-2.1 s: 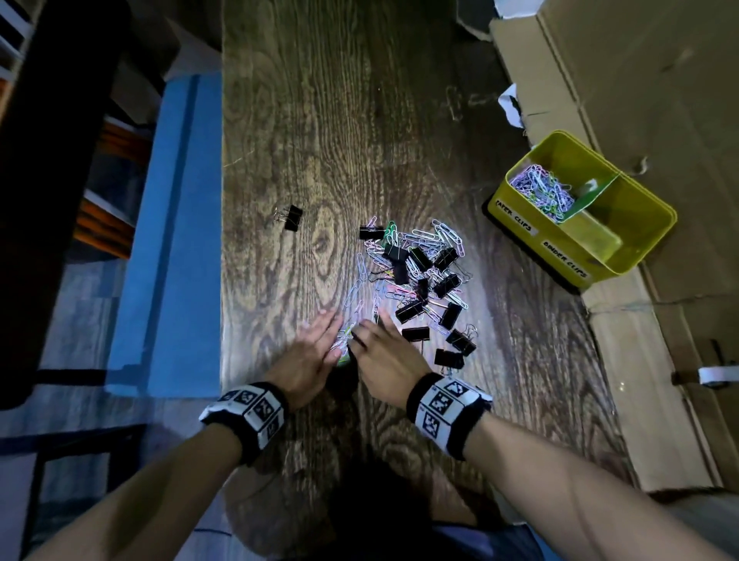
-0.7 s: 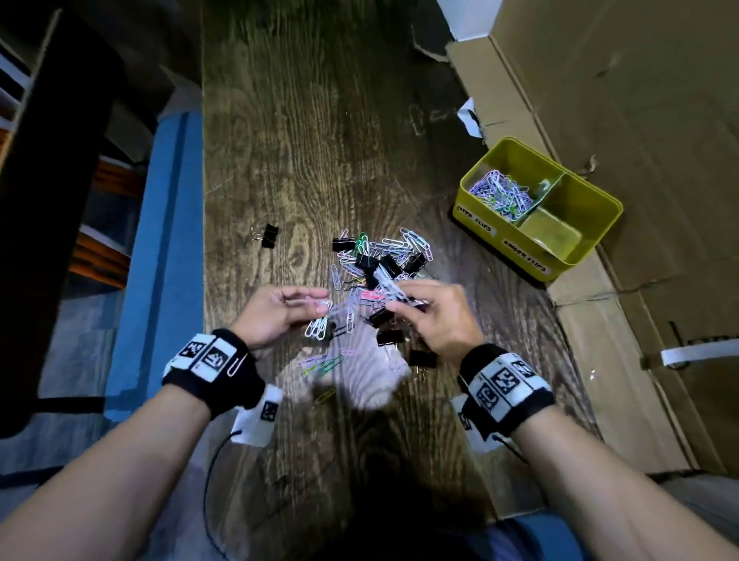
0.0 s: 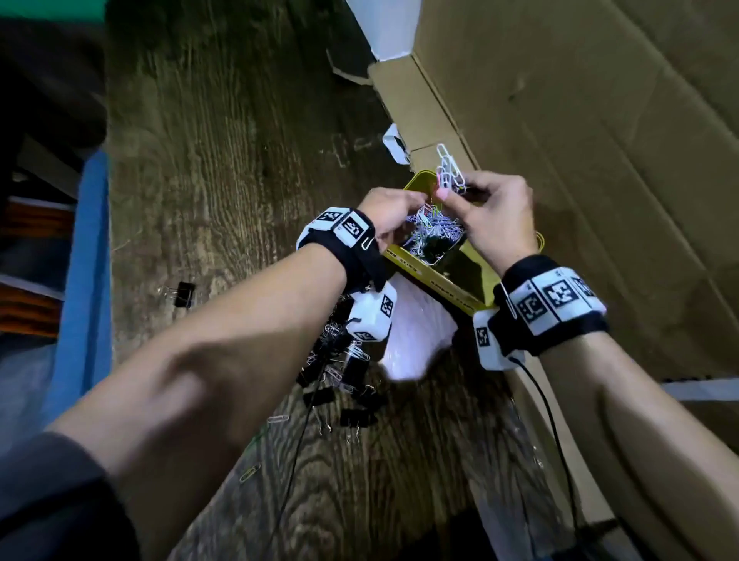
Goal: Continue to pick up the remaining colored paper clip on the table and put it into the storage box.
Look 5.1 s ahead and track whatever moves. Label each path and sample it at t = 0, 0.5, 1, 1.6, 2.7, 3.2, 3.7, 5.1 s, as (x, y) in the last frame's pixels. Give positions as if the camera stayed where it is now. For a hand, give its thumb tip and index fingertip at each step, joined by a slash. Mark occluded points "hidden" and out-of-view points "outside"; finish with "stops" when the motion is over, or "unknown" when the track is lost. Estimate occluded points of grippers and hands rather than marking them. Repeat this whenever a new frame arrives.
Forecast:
bunch of pale paper clips: (449, 170) (411, 224) hidden hidden hidden hidden hidden hidden
bunch of pink and purple paper clips: hidden hidden (283, 358) (287, 373) (274, 447) (270, 440) (262, 433) (412, 226)
left hand: (424, 202)/(429, 200) (282, 249)/(294, 244) (254, 362)/(256, 325) (257, 402)/(280, 361) (265, 465)/(264, 423) (248, 458)/(263, 435) (245, 454)/(247, 437) (384, 215)/(395, 210)
right hand: (436, 189)/(440, 180) (408, 233)/(410, 220) (283, 418)/(267, 395) (297, 398)/(289, 358) (287, 446)/(282, 436) (290, 440)/(285, 432) (279, 438)/(292, 427) (420, 210)/(439, 208)

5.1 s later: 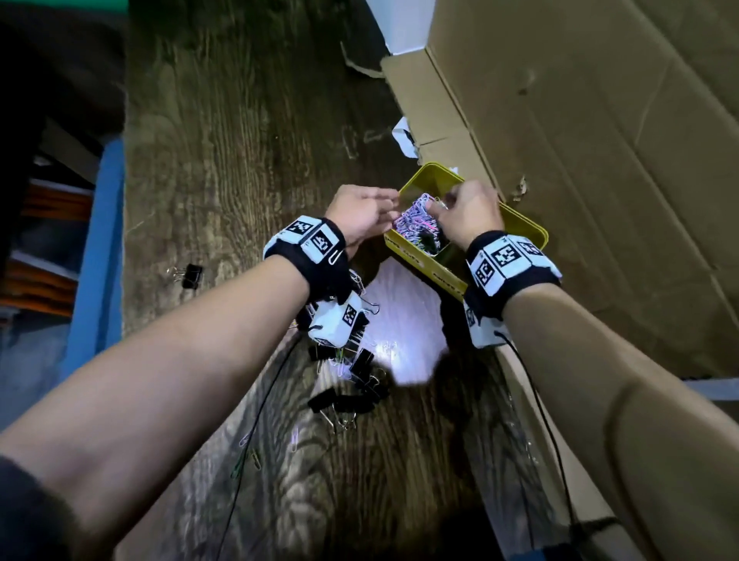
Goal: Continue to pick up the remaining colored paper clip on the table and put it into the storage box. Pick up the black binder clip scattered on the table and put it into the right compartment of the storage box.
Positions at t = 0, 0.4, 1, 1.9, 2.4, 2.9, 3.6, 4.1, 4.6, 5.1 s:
green paper clips: (240, 465) (240, 465) (240, 465) (267, 378) (284, 324) (428, 236) hidden hidden hidden hidden
pink paper clip: hidden (244, 441) (244, 441) (320, 346) (372, 283) (451, 183) hidden hidden hidden hidden
black binder clip: (268, 282) (268, 282) (268, 282) (268, 282) hidden hidden (269, 278) (250, 249) (243, 238) (243, 238)
black binder clip: (302, 317) (302, 317) (302, 317) (302, 317) hidden hidden hidden hidden (297, 305) (269, 303)
black binder clip: (292, 300) (292, 300) (292, 300) (292, 300) hidden hidden (290, 300) (281, 290) (392, 286) (389, 286)
left hand: (388, 204)/(399, 200) (270, 339)/(275, 340) (234, 450)/(245, 424) (243, 441)/(249, 428) (291, 305)/(295, 306) (429, 222)/(438, 215) (266, 293)/(279, 267) (240, 246)/(243, 241) (309, 313)/(302, 301) (280, 309)/(266, 300)
right hand: (425, 202)/(443, 200) (310, 366)/(302, 365) (303, 450)/(300, 446) (281, 465)/(274, 454) (369, 300)/(364, 294) (455, 185)/(454, 177) (303, 323)/(290, 288) (284, 291)/(276, 279) (395, 300)/(393, 282) (322, 299)/(307, 287)

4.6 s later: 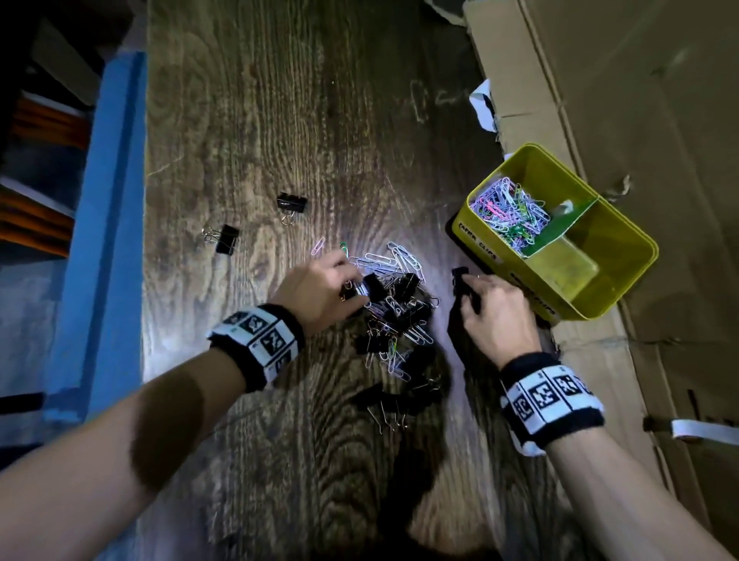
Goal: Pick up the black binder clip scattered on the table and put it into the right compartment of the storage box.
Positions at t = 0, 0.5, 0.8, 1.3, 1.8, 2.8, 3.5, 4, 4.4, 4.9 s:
bunch of pastel paper clips: hidden hidden hidden hidden hidden (305, 341) (307, 354) (291, 340) (454, 206) (514, 205)
bunch of white and blue paper clips: hidden hidden hidden hidden hidden (320, 347) (329, 353) (376, 311) (556, 189) (570, 145)
black binder clip: (350, 289) (320, 284) (329, 203) (333, 197) stops
black binder clip: (374, 288) (365, 283) (365, 288) (410, 300) (430, 286) stops
left hand: (368, 301)/(358, 285) (336, 293)/(321, 281) (337, 215)/(328, 195) (394, 282)/(415, 264) (360, 316)/(387, 282) (321, 354)/(306, 295) (303, 364)/(306, 345) (288, 337)/(289, 316) (452, 210)/(451, 190) (499, 190)/(514, 181)
right hand: (467, 298)/(463, 277) (384, 288)/(364, 270) (380, 291)/(366, 274) (410, 315)/(400, 299) (351, 352)/(349, 311) (324, 377)/(333, 307) (349, 345)/(351, 357) (377, 301)/(383, 286) (541, 212)/(551, 198) (576, 134)/(579, 130)

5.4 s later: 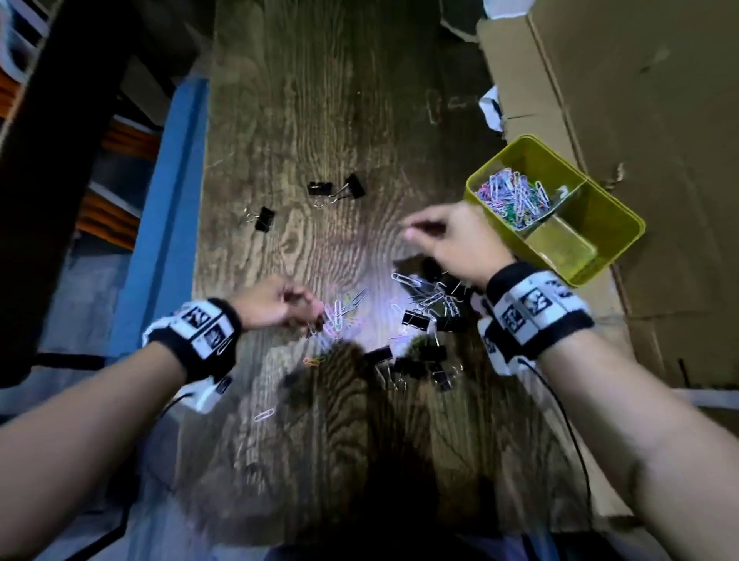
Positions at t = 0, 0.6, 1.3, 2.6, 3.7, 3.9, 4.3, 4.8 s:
bunch of lilac paper clips: (339, 318) (322, 326) (336, 336) (433, 205) hidden hidden hidden hidden
bunch of pink and white paper clips: hidden hidden hidden (331, 338) (331, 338) (332, 341) (329, 360) (327, 359)
left hand: (324, 315)/(322, 312) (307, 359)/(301, 365) (319, 338)/(331, 318) (424, 204)/(426, 190) (334, 297)/(358, 287) (311, 347)/(336, 321) (313, 370)/(324, 358) (307, 380)/(322, 356)
right hand: (407, 230)/(403, 221) (332, 363)/(336, 301) (338, 350)/(342, 319) (475, 217)/(484, 205) (373, 290)/(366, 283) (341, 375)/(350, 331) (351, 361)/(345, 359) (354, 361)/(341, 355)

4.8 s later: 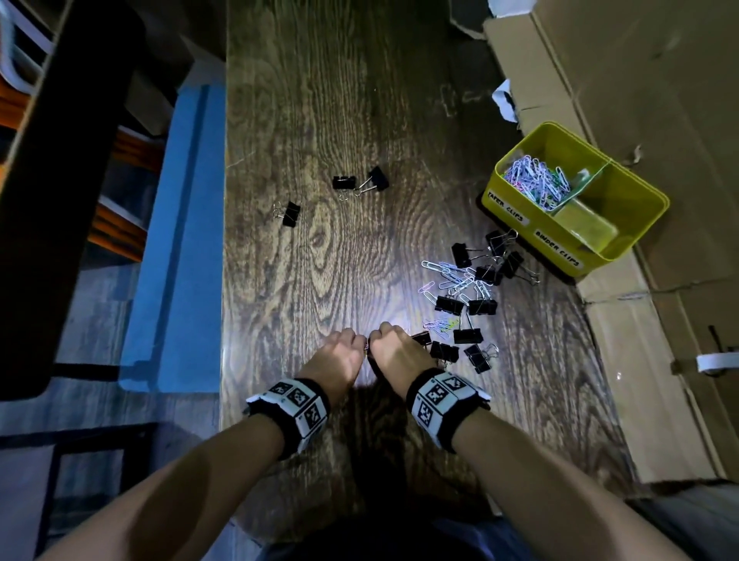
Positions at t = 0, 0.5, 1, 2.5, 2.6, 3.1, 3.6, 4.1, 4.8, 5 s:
bunch of pink and white paper clips: (366, 347) (377, 315) (522, 137) hidden hidden hidden hidden hidden hidden hidden
black binder clip: (461, 254) (461, 254) (461, 254) (461, 254) (462, 255) (463, 228) stops
black binder clip: (449, 305) (449, 305) (449, 305) (411, 223) stops
black binder clip: (483, 307) (483, 307) (483, 307) (499, 277) (493, 273) (508, 262) (515, 269) stops
black binder clip: (420, 339) (420, 339) (420, 339) (420, 339) (420, 339) (420, 339) (420, 339) (431, 351) (445, 367) (449, 372)
black binder clip: (445, 352) (445, 352) (445, 352) (445, 352) (445, 352) (445, 352) hidden hidden (415, 362) (436, 368)
black binder clip: (468, 335) (468, 335) (468, 335) (468, 335) (468, 335) (468, 335) (482, 340) (498, 344) (514, 351) (514, 351)
left hand: (345, 370)/(357, 346) (374, 317)/(376, 314) (511, 146)/(515, 130) (417, 223)/(415, 205) (450, 248)/(461, 242) (460, 267)/(486, 250) (457, 303)/(490, 296) (449, 331)/(483, 307) (400, 329)/(421, 308) (376, 362)/(398, 336)
right hand: (393, 347)/(378, 343) (404, 311)/(399, 312) (538, 157)/(544, 157) (498, 280)/(503, 255) (492, 268)/(497, 250) (523, 253)/(526, 252) (471, 340)/(464, 337) (452, 376)/(443, 356) (418, 382)/(412, 351) (443, 377)/(443, 362)

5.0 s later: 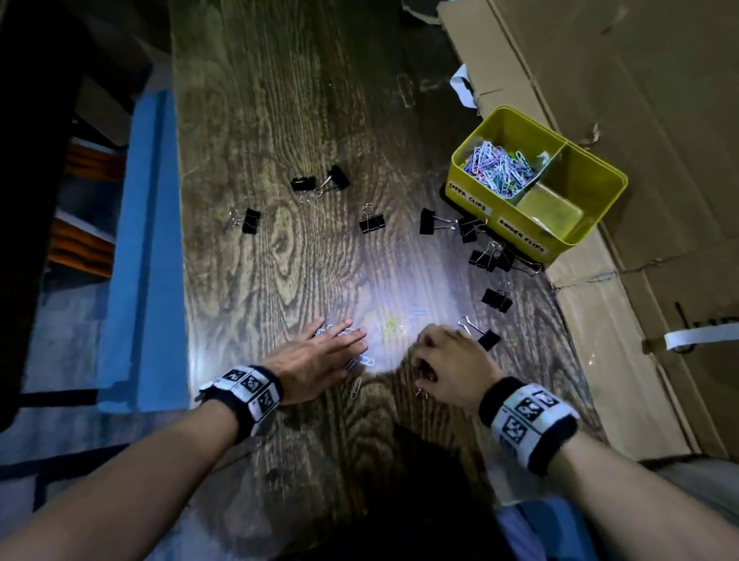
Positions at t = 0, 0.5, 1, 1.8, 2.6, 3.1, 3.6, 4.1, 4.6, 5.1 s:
bunch of white and purple paper clips: (346, 345) (348, 364) (348, 382) (334, 333) (495, 152) hidden hidden hidden hidden hidden
bunch of pink and blue paper clips: hidden hidden hidden (399, 324) (508, 156) hidden hidden hidden hidden hidden
white and green paper clips: hidden hidden hidden (371, 376) (371, 376) (371, 376) (368, 374) (365, 372) (429, 303) (606, 106)
white paper clip: hidden hidden hidden (343, 377) (343, 377) (343, 377) (347, 376) (351, 365) (355, 353) (519, 132)
black binder clip: (408, 367) (462, 378) stops
left hand: (346, 368)/(368, 338) (347, 405)/(334, 352) (345, 384)/(345, 366) (345, 345)/(334, 340) (498, 154)/(495, 137) (364, 288)/(371, 282) (360, 401)/(362, 336) (325, 419)/(335, 413) (350, 366)/(346, 366) (513, 140)/(517, 144)
right hand: (414, 377)/(414, 361) (354, 388)/(387, 333) (370, 381)/(360, 373) (391, 319)/(393, 311) (510, 124)/(514, 121) (423, 234)/(413, 220) (386, 399)/(377, 389) (384, 398)/(377, 395) (430, 317)/(428, 308) (602, 118)/(599, 109)

